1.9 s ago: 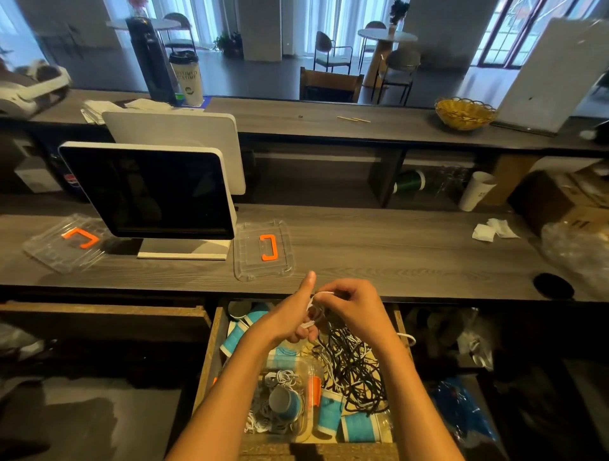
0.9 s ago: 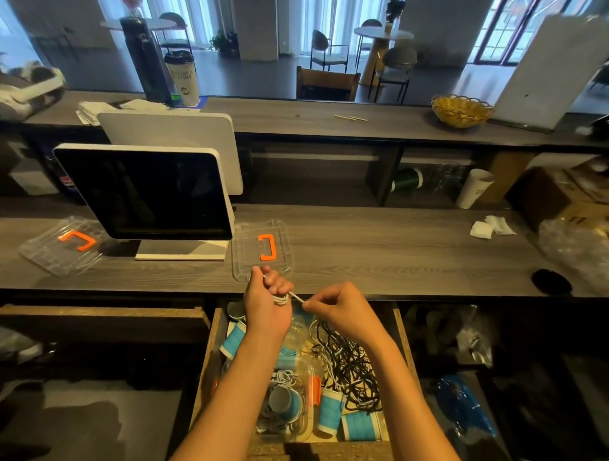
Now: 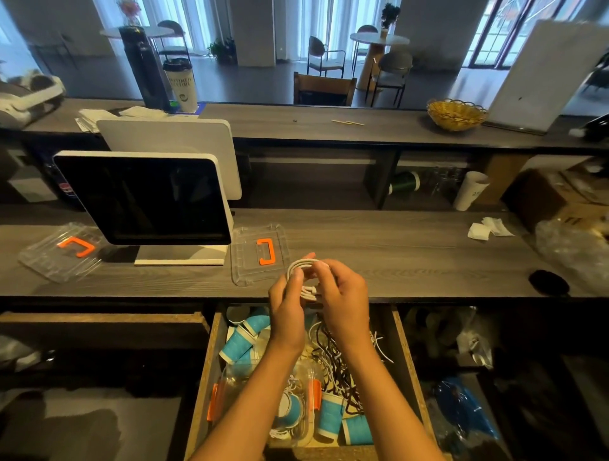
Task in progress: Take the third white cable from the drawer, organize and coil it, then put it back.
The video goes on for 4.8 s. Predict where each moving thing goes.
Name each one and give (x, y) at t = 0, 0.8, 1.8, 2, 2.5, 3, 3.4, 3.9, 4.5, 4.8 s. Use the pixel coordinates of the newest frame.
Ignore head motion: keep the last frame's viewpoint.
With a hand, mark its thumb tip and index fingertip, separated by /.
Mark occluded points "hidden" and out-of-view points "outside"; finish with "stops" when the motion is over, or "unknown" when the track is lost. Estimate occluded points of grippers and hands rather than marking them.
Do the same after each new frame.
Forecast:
white cable: (303, 278) (319, 291) (323, 303) (331, 295) (305, 282) (329, 309) (316, 263) (313, 278) (314, 272) (313, 284)
left hand: (300, 269)/(314, 256) (315, 271)/(310, 298) (310, 283)/(308, 309) (317, 287)/(318, 309) (292, 275)/(292, 297) (321, 294)/(317, 318) (298, 263)/(310, 275) (305, 279)/(315, 279) (309, 279)/(299, 262) (314, 286)/(319, 278)
right hand: (318, 264)/(303, 270) (334, 274)/(335, 284) (329, 278)/(325, 290) (334, 283)/(328, 285) (305, 311)/(307, 322) (334, 288)/(329, 287) (316, 273)/(315, 294) (318, 275)/(314, 290) (321, 270)/(308, 274) (322, 273)/(313, 272)

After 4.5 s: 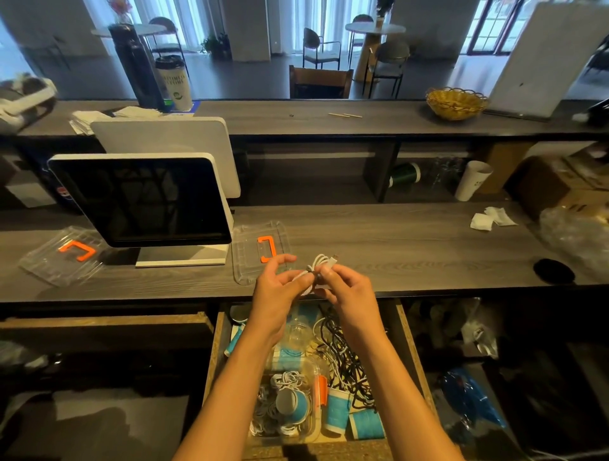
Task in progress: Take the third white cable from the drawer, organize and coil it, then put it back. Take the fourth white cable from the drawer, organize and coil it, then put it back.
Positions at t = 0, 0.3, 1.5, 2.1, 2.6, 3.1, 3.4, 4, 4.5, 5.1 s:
white cable: (316, 270) (316, 282) (318, 278) (314, 285) (317, 305) (276, 386) (265, 387) hidden hidden hidden
tangled black cables: (343, 363) (343, 363) (343, 363) (343, 363) (343, 363) (343, 363) (343, 363) (343, 363) (343, 363) (359, 347)
left hand: (311, 277)/(301, 260) (316, 284)/(321, 276) (317, 282)/(319, 273) (312, 285)/(320, 282) (314, 305)/(322, 301) (273, 370)/(282, 374) (256, 369)/(261, 367) (318, 338)/(328, 341) (345, 350)/(348, 356) (359, 353)/(371, 360)
right hand: (322, 268)/(310, 272) (324, 271)/(315, 269) (326, 277)/(335, 260) (322, 278)/(324, 267) (321, 299)/(317, 295) (280, 380)/(278, 380) (267, 367)/(258, 372) (346, 344)/(338, 343) (367, 346)/(370, 344) (375, 336)/(374, 345)

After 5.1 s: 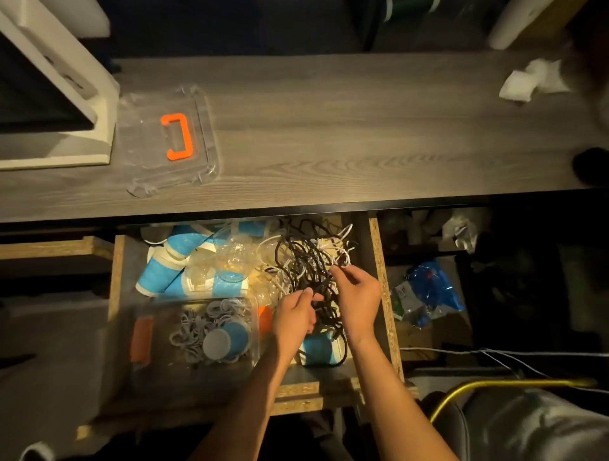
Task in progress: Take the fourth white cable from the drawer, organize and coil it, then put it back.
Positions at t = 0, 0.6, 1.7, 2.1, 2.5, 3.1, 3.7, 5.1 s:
white cable: (328, 259) (333, 239) (220, 167) (271, 104) (260, 147) (234, 285) (266, 292) (185, 286)
tangled black cables: (310, 280) (310, 300) stops
left hand: (308, 288)/(324, 298) (301, 227)/(321, 214) (59, 96)/(173, 104) (244, 180)/(273, 218) outside (176, 214)/(261, 277) (153, 254)/(221, 231) (135, 223)/(164, 297)
right hand: (333, 266)/(330, 277) (369, 238)/(349, 232) (270, 224)/(249, 253) outside/(234, 19) (263, 201)/(225, 255) (282, 88)/(243, 104) (326, 186)/(297, 185) (183, 233)/(156, 290)

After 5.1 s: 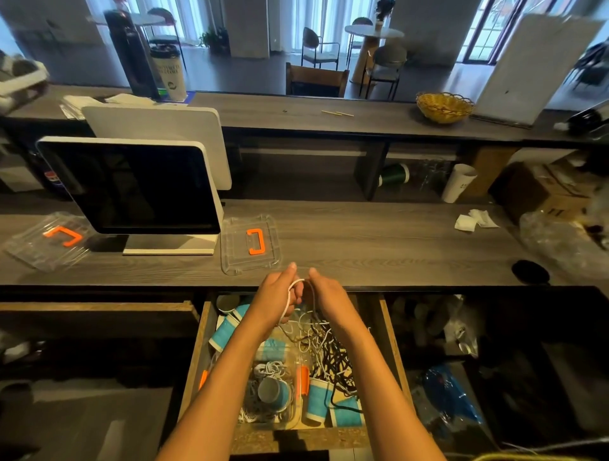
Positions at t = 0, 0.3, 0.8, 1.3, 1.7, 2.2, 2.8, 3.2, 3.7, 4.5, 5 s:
white cable: (300, 297) (309, 285) (301, 308) (314, 277) (307, 305) (317, 279) (305, 307) (311, 296) (276, 285) (301, 320) (283, 293)
left hand: (293, 261)/(301, 292) (301, 276)/(314, 297) (296, 281)/(303, 298) (300, 299)/(297, 315) (295, 270)/(305, 266) (286, 284)/(296, 293) (278, 274)/(287, 288) (321, 300)/(304, 318) (252, 267)/(267, 261) (312, 289)/(316, 326) (277, 276)/(295, 288)
right hand: (308, 268)/(293, 292) (328, 264)/(323, 281) (332, 273)/(326, 268) (348, 259)/(339, 276) (327, 269)/(323, 288) (340, 268)/(333, 284) (296, 294)/(298, 313) (313, 279)/(322, 299) (298, 295)/(296, 301) (304, 290)/(303, 294) (317, 300)/(307, 305)

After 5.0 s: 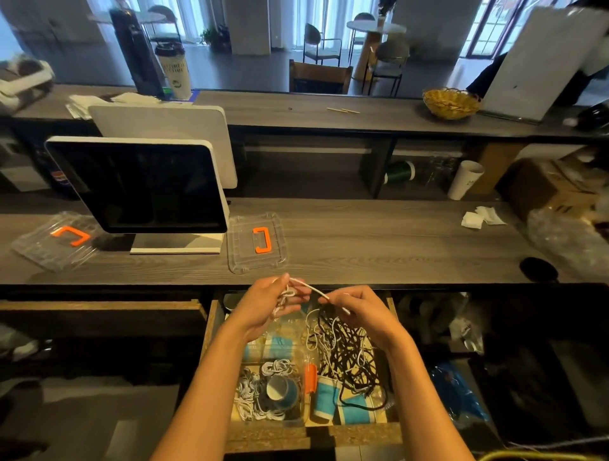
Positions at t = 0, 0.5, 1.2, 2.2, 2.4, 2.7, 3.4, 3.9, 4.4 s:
white cable: (293, 292) (289, 306) (300, 289) (309, 297) (313, 304) (296, 293) (284, 305) (313, 318) (285, 294)
left hand: (287, 274)/(305, 286) (266, 261)/(280, 273) (325, 298)/(312, 307) (307, 268)/(318, 304) (329, 285)/(326, 320) (317, 292)/(309, 298) (261, 260)/(272, 275) (316, 278)/(330, 333) (279, 273)/(294, 284)
right hand: (327, 298)/(318, 304) (313, 313)/(305, 313) (324, 281)/(331, 298) (314, 284)/(310, 288) (317, 284)/(320, 290) (318, 290)/(318, 292) (323, 302)/(317, 308) (325, 287)/(319, 289) (328, 289)/(329, 299)

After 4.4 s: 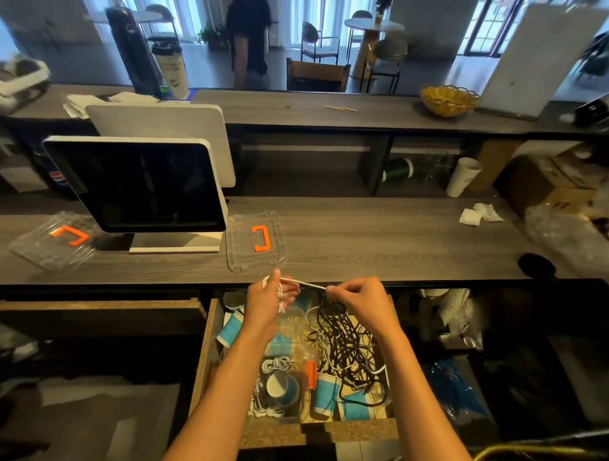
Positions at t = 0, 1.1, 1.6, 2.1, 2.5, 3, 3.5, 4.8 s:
white cable: (284, 291) (309, 297) (273, 289) (295, 296) (267, 295) (291, 311) (287, 307) (316, 288)
left hand: (277, 270)/(293, 281) (332, 304)/(318, 319) (253, 262)/(266, 265) (294, 267)/(303, 300) (255, 256)/(265, 269) (287, 265)/(319, 302) (282, 263)/(303, 301) (311, 278)/(310, 295)
right hand: (326, 285)/(327, 296) (319, 286)/(324, 295) (318, 295)/(315, 303) (307, 293)/(298, 291) (319, 299)/(313, 296) (297, 294)/(298, 289) (290, 285)/(290, 296) (325, 280)/(320, 286)

